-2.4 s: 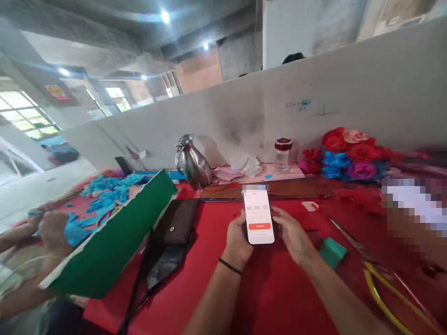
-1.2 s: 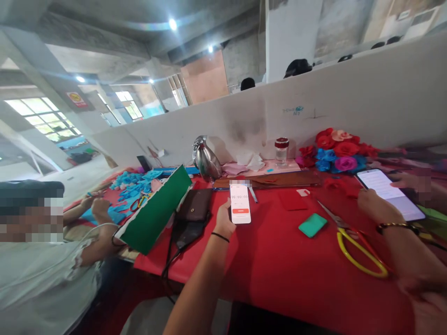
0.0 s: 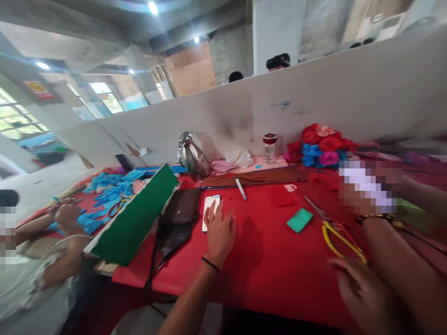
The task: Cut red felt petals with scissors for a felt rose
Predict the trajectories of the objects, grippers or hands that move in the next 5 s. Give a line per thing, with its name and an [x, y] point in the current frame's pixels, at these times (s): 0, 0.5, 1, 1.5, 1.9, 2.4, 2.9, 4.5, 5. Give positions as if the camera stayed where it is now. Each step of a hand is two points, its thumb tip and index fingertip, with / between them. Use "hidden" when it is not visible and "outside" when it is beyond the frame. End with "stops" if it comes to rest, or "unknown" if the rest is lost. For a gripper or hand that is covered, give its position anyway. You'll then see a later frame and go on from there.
teal felt stack: [300, 220] [304, 216] [250, 188] [246, 192] stops
folded red felt: [280, 196] [280, 196] [280, 196] [278, 191] [280, 206] [269, 208] [269, 198] [259, 205] [267, 209]
scissors with yellow and red handles: [333, 228] [333, 228] [333, 228] [329, 224] [318, 222] [295, 222] [294, 226] stops
left hand: [239, 219]/[242, 214] [314, 225]/[306, 221] [254, 193]/[253, 187] [274, 195]/[277, 192] [281, 200]/[270, 204] [262, 202]/[258, 199] [263, 202]/[260, 193] [267, 204]/[264, 199] [274, 211]/[270, 202]
right hand: [340, 272]/[329, 262] [328, 255]/[323, 241] [322, 253]/[321, 241] [330, 247]/[326, 232] [334, 249]/[313, 229] [285, 198]/[281, 206] [282, 194]/[280, 197] unknown

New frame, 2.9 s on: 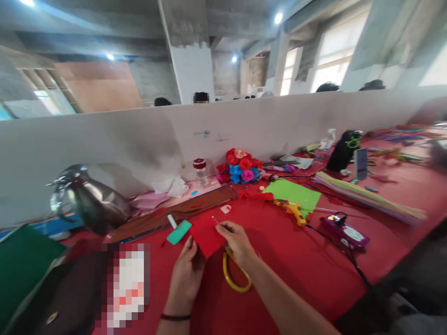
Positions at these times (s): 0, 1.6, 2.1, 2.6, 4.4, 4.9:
folded red felt: [207, 234] [196, 248] [205, 250] [200, 259] [195, 274] [201, 268]
left hand: [201, 242]/[196, 231] [203, 245]/[201, 238] [211, 251]/[207, 240] [200, 269]/[191, 249] [185, 264]/[181, 249] [195, 267]/[183, 247]

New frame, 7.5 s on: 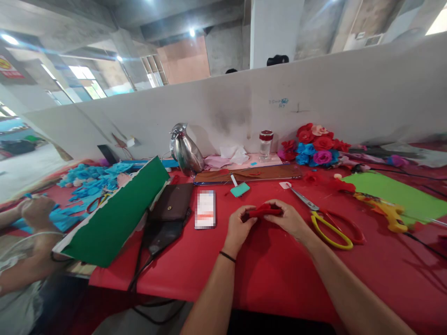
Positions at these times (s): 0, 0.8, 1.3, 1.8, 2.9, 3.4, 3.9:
folded red felt: [262, 212] [257, 214] [256, 209] [256, 210] [249, 213] [247, 211] [257, 212]
left hand: [255, 220]/[256, 209] [250, 215]/[252, 211] [249, 213]/[247, 199] [254, 214]/[245, 199] [255, 213]/[250, 207] [252, 213]/[248, 207] [255, 217]/[253, 207]
right hand: [263, 217]/[263, 207] [264, 213]/[265, 214] [264, 211]/[261, 198] [266, 209]/[260, 201] unknown

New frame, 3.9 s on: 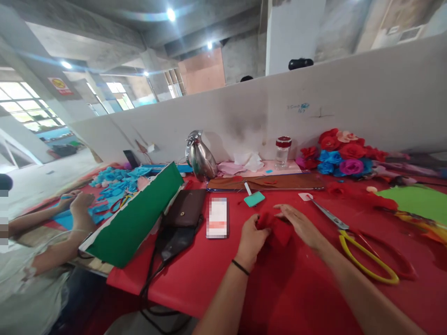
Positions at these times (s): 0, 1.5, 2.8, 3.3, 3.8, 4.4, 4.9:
teal felt stack: [254, 198] [289, 176] [302, 179] stops
folded red felt: [275, 226] [259, 220] [266, 226] [268, 228] [269, 227] [277, 232] [263, 222]
pink petal template: [305, 196] [305, 196] [305, 196] [291, 204] [270, 215] [278, 219] [288, 205]
left hand: [272, 231]/[269, 220] [260, 217]/[257, 213] [266, 215]/[262, 217] [267, 217]/[266, 216] [268, 218]/[267, 217] [274, 222]/[270, 215] [265, 213]/[259, 217]
right hand: [279, 212]/[272, 213] [287, 180]/[283, 183] [317, 210]/[313, 209] unknown

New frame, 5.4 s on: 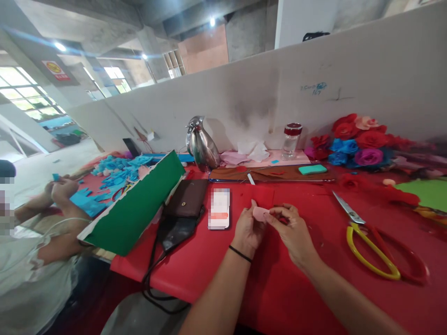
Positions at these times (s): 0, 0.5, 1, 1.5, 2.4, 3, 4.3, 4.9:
folded red felt: [261, 200] [269, 216] [274, 216] [278, 216] [278, 205] [281, 207] [283, 213] [284, 211]
pink petal template: [261, 214] [278, 204] [272, 207] [273, 209] [267, 204] [270, 208] [272, 210] [274, 212]
left hand: [259, 199]/[252, 210] [271, 206]/[266, 205] [274, 211]/[272, 207] [275, 213]/[275, 207] [270, 206]/[267, 203] [274, 209]/[269, 205] [277, 210]/[271, 207] [277, 209]/[272, 209]
right hand: [265, 214]/[267, 215] [280, 204]/[284, 206] [277, 206]/[280, 208] [277, 208]/[278, 208] [288, 195]/[291, 205] [285, 203]/[287, 201] [278, 208]/[278, 206] [280, 206]/[281, 205]

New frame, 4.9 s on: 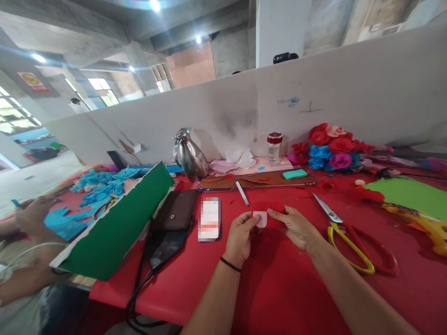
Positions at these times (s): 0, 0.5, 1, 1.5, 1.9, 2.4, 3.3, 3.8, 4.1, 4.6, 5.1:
folded red felt: [270, 218] [269, 221] [267, 219] [258, 225] [256, 223] [257, 225] [281, 277] [286, 285] [237, 250] [252, 260] [265, 278]
scissors with yellow and red handles: [342, 231] [342, 231] [342, 231] [342, 231] [342, 231] [342, 232] [325, 266] [302, 254] [325, 331] outside outside
pink petal template: [260, 219] [259, 219] [259, 217] [248, 212] [245, 212] [248, 213] [267, 259] [269, 275] [235, 234] [249, 239] [260, 256]
left hand: [263, 216]/[259, 216] [262, 216]/[259, 217] [264, 217]/[258, 218] [254, 214]/[250, 213] [251, 212]/[250, 212] [252, 214]/[248, 214] [279, 264]/[267, 262] [289, 271]/[273, 271] [238, 227]/[230, 230] [253, 235]/[246, 238] [265, 253]/[255, 263]
right hand: [265, 213]/[267, 211] [263, 216]/[264, 211] [263, 213]/[263, 209] [255, 217]/[257, 213] [278, 228]/[284, 234] [347, 239]/[344, 233] [278, 266]/[294, 240] [279, 266]/[275, 235] [293, 299]/[287, 286] outside/[260, 304] [281, 317]/outside

